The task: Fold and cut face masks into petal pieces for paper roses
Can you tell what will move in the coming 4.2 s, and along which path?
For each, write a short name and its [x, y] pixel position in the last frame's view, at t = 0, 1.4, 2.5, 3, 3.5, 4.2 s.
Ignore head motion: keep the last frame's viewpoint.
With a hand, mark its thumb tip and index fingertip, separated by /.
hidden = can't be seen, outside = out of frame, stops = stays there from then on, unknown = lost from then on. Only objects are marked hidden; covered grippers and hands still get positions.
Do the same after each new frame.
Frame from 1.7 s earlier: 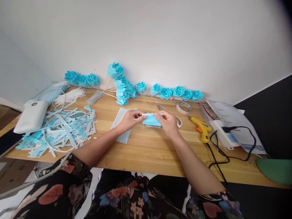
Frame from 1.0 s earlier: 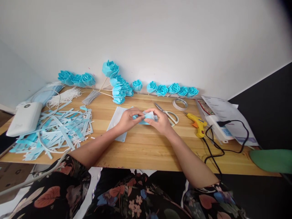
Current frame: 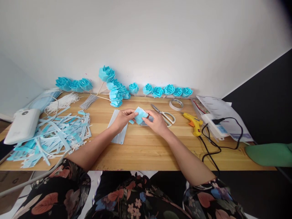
blue and white face mask piece: [141, 116] [134, 114] [133, 116] stops
white-handled scissors: [164, 116] [161, 115] [148, 121] [148, 122] stops
left hand: [140, 114]/[139, 115] [136, 110]/[135, 111] [137, 111]/[136, 114] stops
right hand: [144, 118]/[141, 113] [161, 115]/[162, 111] [145, 126]/[141, 119] [145, 126]/[141, 118] [145, 126]/[140, 118] [147, 127]/[142, 118]

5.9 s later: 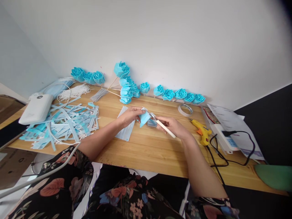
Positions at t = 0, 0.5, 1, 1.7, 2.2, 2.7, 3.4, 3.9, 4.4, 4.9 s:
blue and white face mask piece: [144, 118] [145, 121] [145, 121] [146, 124] [147, 119] [154, 126] [152, 135] [163, 119] [163, 117] [161, 120]
white-handled scissors: [160, 123] [159, 124] [159, 124] [159, 122] [164, 116] [166, 117] [160, 122] [175, 113] stops
thin trimmed mask edge strip: hidden hidden hidden hidden hidden [152, 114] [149, 119] [134, 102] [90, 116] hidden
left hand: [148, 111]/[146, 116] [148, 115]/[149, 119] [149, 115]/[148, 120] [150, 118]/[146, 123] [149, 113]/[147, 119] [150, 110]/[154, 114] [152, 113]/[151, 117] [134, 99]/[133, 104] [90, 115]/[87, 116] [113, 123]/[113, 107]
right hand: [155, 127]/[149, 120] [153, 128]/[149, 121] [153, 128]/[149, 122] [154, 126]/[150, 121] [160, 120]/[158, 113] [158, 121]/[156, 110] [156, 130]/[150, 121] [168, 115]/[166, 108] [168, 114]/[166, 106] [167, 117]/[164, 107]

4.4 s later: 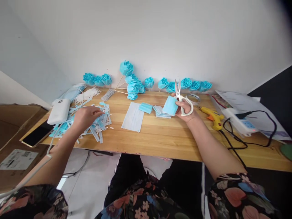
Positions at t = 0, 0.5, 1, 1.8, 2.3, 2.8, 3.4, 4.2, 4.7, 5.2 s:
blue and white face mask piece: [171, 106] [169, 109] [166, 111] [161, 108] [156, 114] [157, 106] [157, 104] [156, 107] [155, 108] [152, 108]
white-handled scissors: [182, 100] [181, 101] [179, 102] [194, 119] [197, 123] stops
left hand: [104, 112]/[101, 113] [125, 114]/[124, 99] [171, 107]/[163, 97] [160, 104]/[155, 108] [157, 111]/[151, 113] [156, 101]/[151, 105] [157, 98]/[153, 102] [154, 102]/[151, 106] [155, 103]/[151, 107] [155, 103]/[150, 110]
right hand: [175, 102]/[172, 95] [174, 105]/[170, 97] [173, 107]/[168, 98] [194, 120]/[193, 115] [159, 115]/[156, 111] [159, 107]/[164, 111] [157, 102]/[161, 105] [158, 106]/[159, 97] [161, 104]/[160, 100] [154, 110]/[152, 105]

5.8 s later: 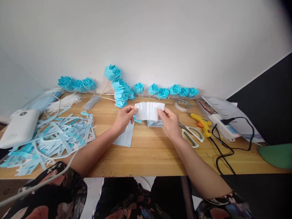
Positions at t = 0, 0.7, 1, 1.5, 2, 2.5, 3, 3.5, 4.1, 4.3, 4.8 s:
blue and white face mask piece: [149, 111] [149, 111] [149, 110] [142, 117] [144, 119] [146, 120] [148, 119] [147, 117] [148, 118] stops
left hand: [140, 109]/[138, 113] [137, 106]/[137, 110] [138, 107]/[136, 110] [138, 107]/[139, 111] [143, 115]/[143, 107] [145, 118]/[148, 107] [147, 118]/[147, 106] [145, 115]/[145, 103] [145, 115]/[144, 117] [145, 116]/[144, 118] [148, 118]/[143, 119]
right hand: [158, 110]/[157, 115] [160, 108]/[160, 110] [162, 107]/[161, 109] [149, 122]/[146, 123] [148, 120]/[143, 119] [148, 118]/[147, 116] [149, 118]/[148, 113] [153, 114]/[151, 112] [154, 113]/[153, 115] stops

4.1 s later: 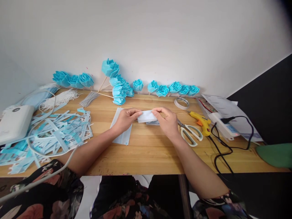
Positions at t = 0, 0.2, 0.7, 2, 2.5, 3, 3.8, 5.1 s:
right hand: [153, 111]/[152, 113] [154, 111]/[152, 113] [154, 111]/[153, 113] [149, 114]/[148, 117] [149, 117]/[150, 103] [151, 114]/[151, 102] [148, 115]/[149, 117] [148, 115]/[147, 114]

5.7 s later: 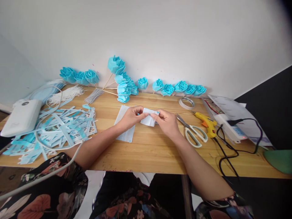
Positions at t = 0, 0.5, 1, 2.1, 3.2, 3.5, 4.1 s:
blue and white face mask piece: [150, 117] [147, 113] [148, 114] [138, 105] [139, 95] [139, 94] [144, 96]
white-handled scissors: [192, 131] [192, 131] [192, 131] [189, 126] [170, 114] [167, 115] [165, 113]
left hand: [151, 114]/[146, 116] [147, 108]/[143, 110] [149, 113]/[147, 112] [142, 103]/[141, 103] [141, 94]/[140, 93] [141, 93]/[140, 92] [147, 94]/[146, 95]
right hand: [151, 114]/[152, 117] [154, 114]/[153, 114] [152, 115]/[151, 115] [189, 132]/[192, 123] [170, 110]/[156, 115] [167, 113]/[154, 117] [164, 112]/[154, 114]

